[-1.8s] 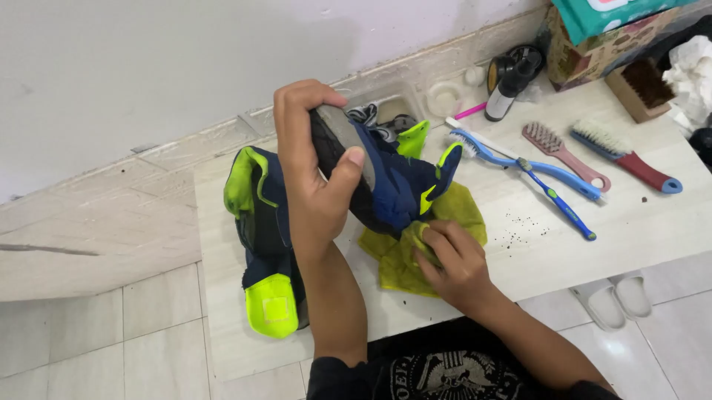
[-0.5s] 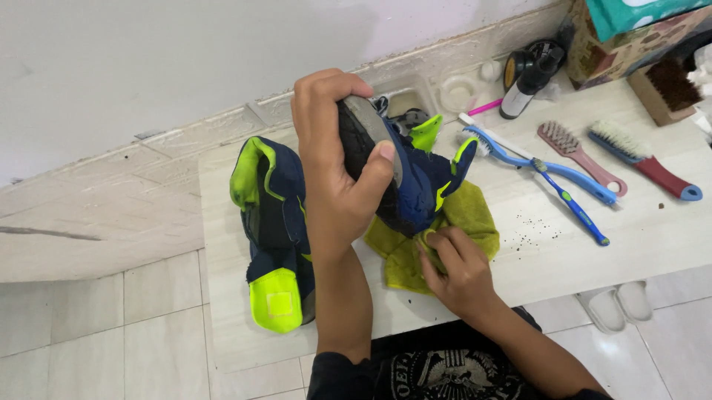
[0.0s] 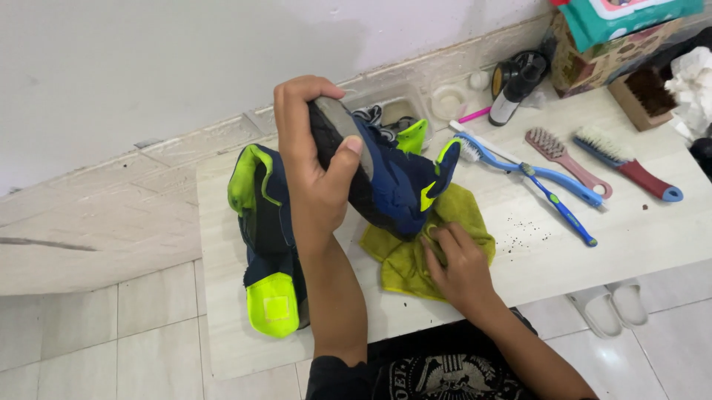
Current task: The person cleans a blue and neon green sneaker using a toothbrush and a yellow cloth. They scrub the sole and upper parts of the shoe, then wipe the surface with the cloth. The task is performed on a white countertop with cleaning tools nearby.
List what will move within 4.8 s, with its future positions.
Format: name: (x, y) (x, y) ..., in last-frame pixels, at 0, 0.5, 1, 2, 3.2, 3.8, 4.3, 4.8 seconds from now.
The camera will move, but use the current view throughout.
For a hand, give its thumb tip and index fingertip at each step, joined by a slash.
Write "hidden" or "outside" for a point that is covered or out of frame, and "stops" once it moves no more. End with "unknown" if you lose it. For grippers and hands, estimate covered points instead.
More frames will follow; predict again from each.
navy and neon green sneaker: (384, 174) (385, 176) (371, 174) (390, 229) (401, 221) (396, 222) (392, 224) (383, 224)
yellow cloth: (426, 244) (426, 245) (470, 257) (481, 262) stops
blue and green toothbrush: (557, 203) (557, 203) (557, 203) (515, 135) (440, 112) (442, 103) (423, 98) (421, 64)
left hand: (351, 132)/(342, 102) (356, 132)/(336, 93) (329, 125)/(319, 86) (350, 206)/(345, 193) (339, 188)/(342, 202) (334, 191)/(340, 201) (333, 192)/(339, 203) (328, 191)/(335, 203)
right hand: (425, 241)/(430, 237) (429, 245)/(434, 238) (583, 260)/(600, 294) (526, 144)/(527, 143) (415, 122)/(416, 114) (424, 109)/(422, 102) (446, 87)/(440, 82) (441, 63)/(439, 59)

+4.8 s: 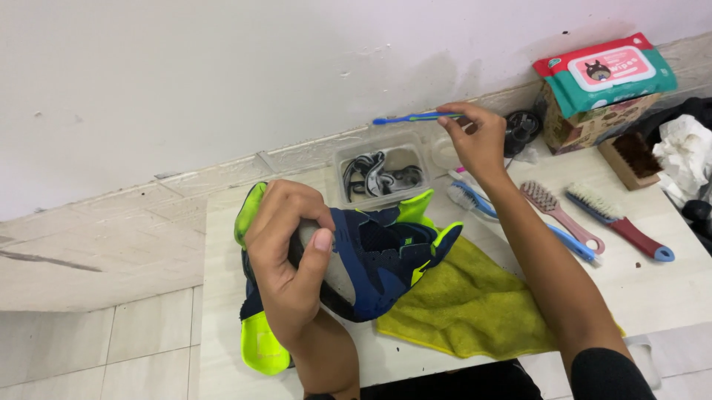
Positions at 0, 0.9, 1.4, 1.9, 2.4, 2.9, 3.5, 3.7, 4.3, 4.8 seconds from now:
blue and green toothbrush: (421, 117) (425, 127) (425, 148) (422, 126) (419, 126) (424, 145) (431, 134) (431, 148) (423, 135) (439, 111)
left hand: (323, 227)/(330, 238) (322, 230)/(330, 240) (324, 229)/(331, 239) (319, 231)/(327, 240) (315, 225)/(325, 237) (318, 227)/(325, 240) (319, 229)/(324, 239) (322, 233)/(325, 242) (323, 240)/(327, 247) (326, 242)/(330, 249)
right hand: (440, 116)/(438, 112) (450, 110)/(455, 135) (426, 147)/(424, 145) (443, 111)/(440, 120) (439, 107)/(436, 117) (430, 128)/(432, 138) (447, 107)/(446, 121) (437, 124)/(442, 136) (439, 114)/(440, 122) (468, 90)/(463, 101)

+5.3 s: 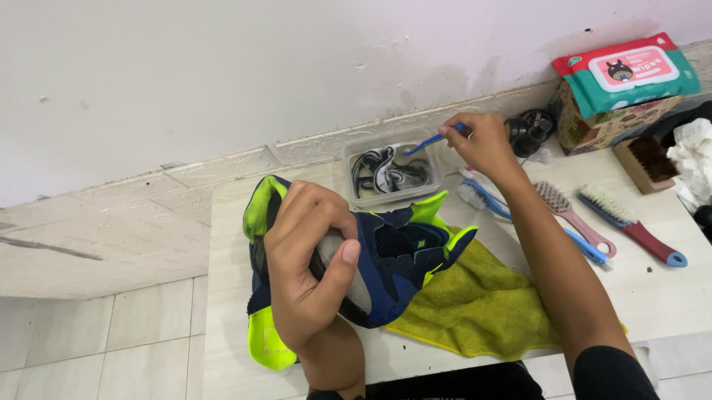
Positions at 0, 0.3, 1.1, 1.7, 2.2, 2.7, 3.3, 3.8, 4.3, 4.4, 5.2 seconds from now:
navy and neon green sneaker: (386, 263) (385, 264) (385, 263) (387, 264) (387, 263) (390, 246) (384, 222) (383, 212) (390, 207) (391, 208) (392, 197)
blue and green toothbrush: (436, 139) (443, 113) (445, 129) (424, 113) (431, 123) (441, 140) (513, 158) (459, 210) (477, 205) (448, 217) (442, 251)
left hand: (353, 238)/(353, 247) (350, 240)/(352, 247) (353, 238)/(353, 248) (355, 242)/(354, 250) (352, 239)/(352, 248) (322, 183)/(337, 188) (354, 152)/(341, 132) (365, 150)/(344, 125) (378, 145)/(355, 121) (384, 146)/(359, 123) (415, 163)/(377, 125)
right hand: (440, 128)/(442, 134) (474, 94)/(469, 105) (463, 102)/(463, 116) (452, 101)/(449, 104) (456, 98)/(457, 114) (451, 135)/(455, 130) (581, 114)/(565, 129) (497, 191)/(490, 185) (517, 184)/(514, 185) (467, 199)/(472, 200) (463, 244)/(468, 244)

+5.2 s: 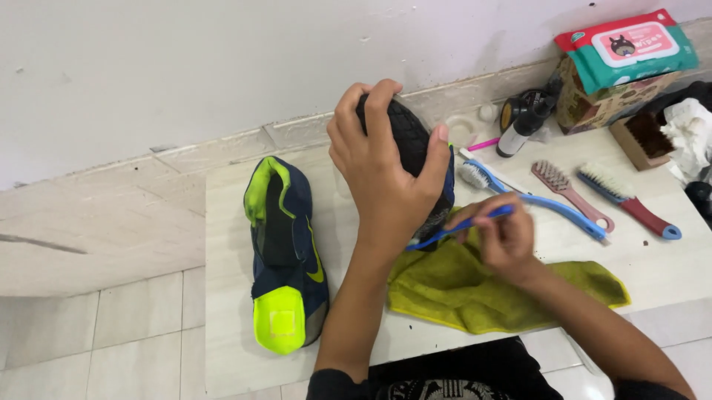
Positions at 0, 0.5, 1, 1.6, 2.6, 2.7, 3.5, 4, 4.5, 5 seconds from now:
navy and neon green sneaker: (417, 169) (409, 172) (408, 167) (412, 166) (416, 166) (415, 166) (418, 182) (420, 179) (429, 182) (426, 179)
blue and green toothbrush: (458, 228) (455, 233) (453, 234) (487, 219) (467, 229) (489, 214) (440, 129) (540, 111) (486, 188) (496, 183)
left hand: (441, 132)/(402, 92) (432, 128)/(394, 91) (431, 126)/(392, 90) (433, 126)/(395, 93) (434, 132)/(403, 96) (442, 133)/(411, 98) (405, 138)/(394, 101) (413, 134)/(402, 108) (427, 131)/(413, 106) (428, 131)/(411, 105)
right hand: (480, 219)/(484, 220) (472, 221)/(474, 223) (466, 221)/(468, 224) (511, 198)/(509, 206) (486, 217)/(488, 223) (525, 198)/(522, 201) (441, 132)/(449, 127) (582, 97)/(597, 91) (504, 173)/(524, 166) (527, 173)/(536, 167)

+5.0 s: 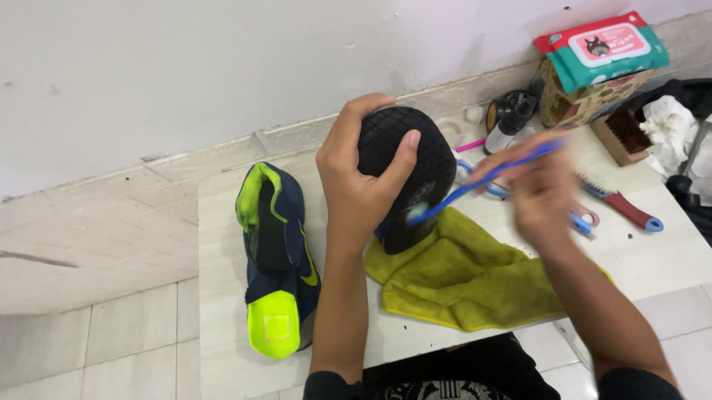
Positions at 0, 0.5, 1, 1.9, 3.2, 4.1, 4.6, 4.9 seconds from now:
navy and neon green sneaker: (411, 178) (406, 181) (407, 179) (407, 179) (403, 174) (403, 173) (404, 172) (398, 170)
blue and green toothbrush: (481, 181) (490, 181) (504, 179) (465, 197) (471, 178) (463, 176) (469, 163) (437, 183)
left hand: (410, 131)/(393, 107) (415, 132)/(388, 113) (415, 132)/(388, 111) (412, 128)/(387, 110) (403, 123)/(379, 107) (399, 121)/(375, 105) (395, 115)/(369, 103) (384, 114)/(356, 102)
right hand: (510, 171)/(517, 164) (519, 158)/(520, 160) (535, 165)/(547, 162) (485, 178)/(489, 176) (492, 158)/(502, 160) (482, 150)/(485, 149) (490, 143)/(494, 138) (451, 160)/(457, 158)

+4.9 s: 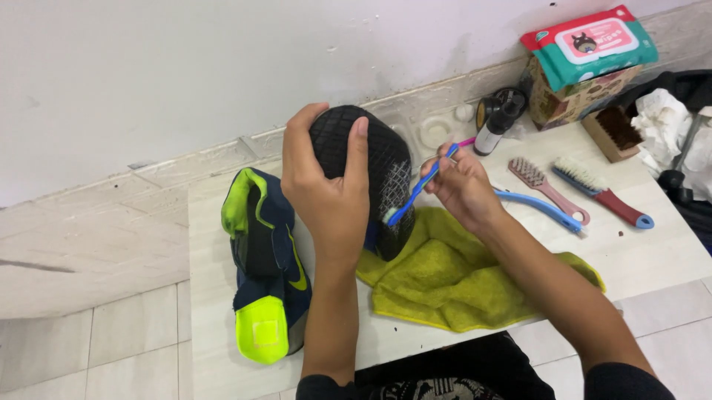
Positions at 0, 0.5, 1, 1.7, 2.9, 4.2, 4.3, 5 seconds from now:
blue and green toothbrush: (423, 184) (421, 173) (415, 163) (423, 148) (424, 173) (423, 161) (410, 182) (426, 145)
left hand: (356, 122)/(328, 109) (353, 124)/(323, 114) (342, 130)/(320, 122) (346, 124)/(318, 118) (345, 129)/(338, 114) (342, 130)/(335, 119) (339, 131)/(333, 121) (343, 134)/(337, 124)
right hand: (437, 161)/(443, 159) (432, 150)/(436, 147) (427, 136)/(430, 137) (436, 121)/(438, 123) (431, 156)/(437, 149) (435, 136)/(439, 137) (417, 156)/(420, 156) (448, 117)/(451, 118)

